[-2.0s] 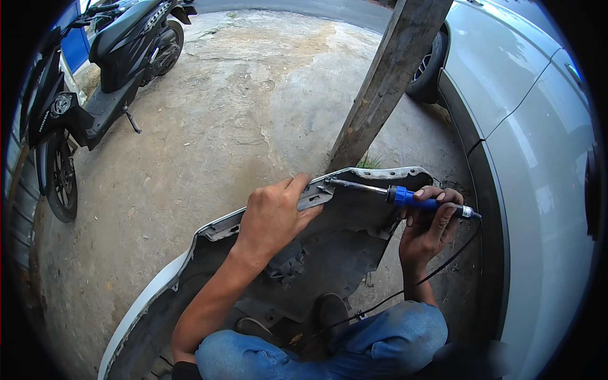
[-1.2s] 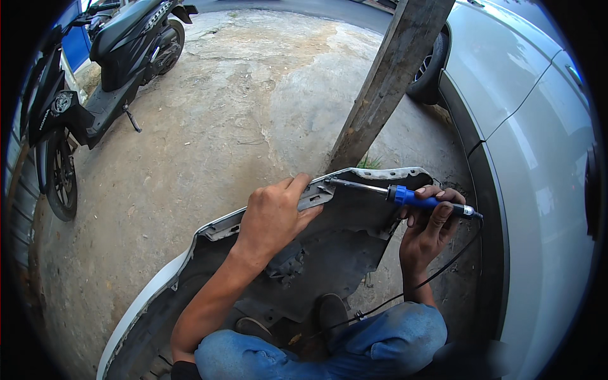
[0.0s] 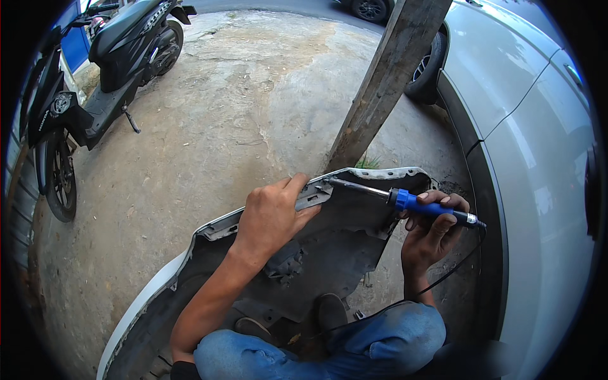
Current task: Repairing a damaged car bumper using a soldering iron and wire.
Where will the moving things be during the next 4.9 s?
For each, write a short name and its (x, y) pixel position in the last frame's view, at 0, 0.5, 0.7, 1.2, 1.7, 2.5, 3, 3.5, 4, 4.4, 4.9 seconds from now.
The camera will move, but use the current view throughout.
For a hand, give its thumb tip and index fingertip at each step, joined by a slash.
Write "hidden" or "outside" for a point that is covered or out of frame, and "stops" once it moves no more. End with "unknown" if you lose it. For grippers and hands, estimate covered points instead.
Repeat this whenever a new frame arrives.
blue soldering iron: (406, 200) (401, 201) (401, 201) (401, 203) (399, 203) (400, 205) (399, 207) (399, 207) (399, 208) (398, 208) (423, 179)
right hand: (453, 222)/(443, 200) (447, 220)/(438, 202) (446, 220)/(439, 202) (442, 222)/(439, 204) (441, 221)/(438, 204) (442, 226)/(438, 207) (440, 231)/(437, 210) (441, 229)/(438, 209) (439, 232)/(438, 211) (435, 240)/(438, 212) (460, 229)/(468, 188)

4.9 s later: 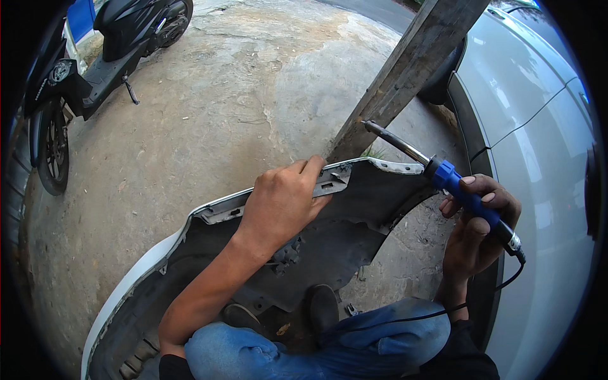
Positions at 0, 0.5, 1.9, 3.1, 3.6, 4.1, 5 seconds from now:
blue soldering iron: (448, 180) (426, 191) (425, 204) (422, 203) (422, 203) (427, 208) (427, 208)
white car bumper: (272, 263) (279, 264) (284, 270) stops
right hand: (483, 234)/(488, 195) (462, 242)/(468, 192) (444, 233)/(458, 204) (442, 231)/(454, 201) (441, 229)/(455, 199) (450, 238)/(460, 205) (452, 237)/(460, 205)

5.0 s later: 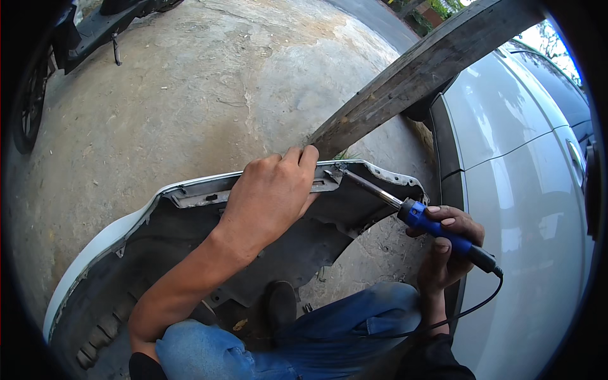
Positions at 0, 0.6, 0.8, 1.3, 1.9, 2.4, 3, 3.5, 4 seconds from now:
right hand: (443, 248)/(449, 219) (439, 245)/(445, 217) (441, 245)/(448, 216) (436, 243)/(447, 216) (437, 245)/(445, 216) (437, 241)/(444, 214) (438, 245)/(445, 216) (436, 244)/(445, 215) (429, 240)/(443, 216)

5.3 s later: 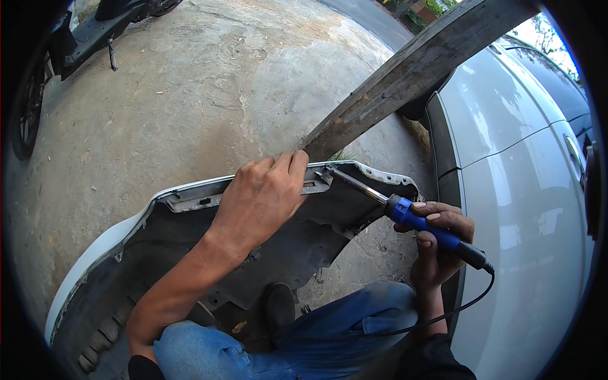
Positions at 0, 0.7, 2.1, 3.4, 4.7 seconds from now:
white car bumper: (248, 269) (247, 268) (190, 250) (248, 256) (247, 258)
right hand: (415, 237)/(435, 215) (409, 237)/(433, 217) (406, 235)/(423, 216) (391, 242)/(416, 219) (389, 248)/(419, 222)

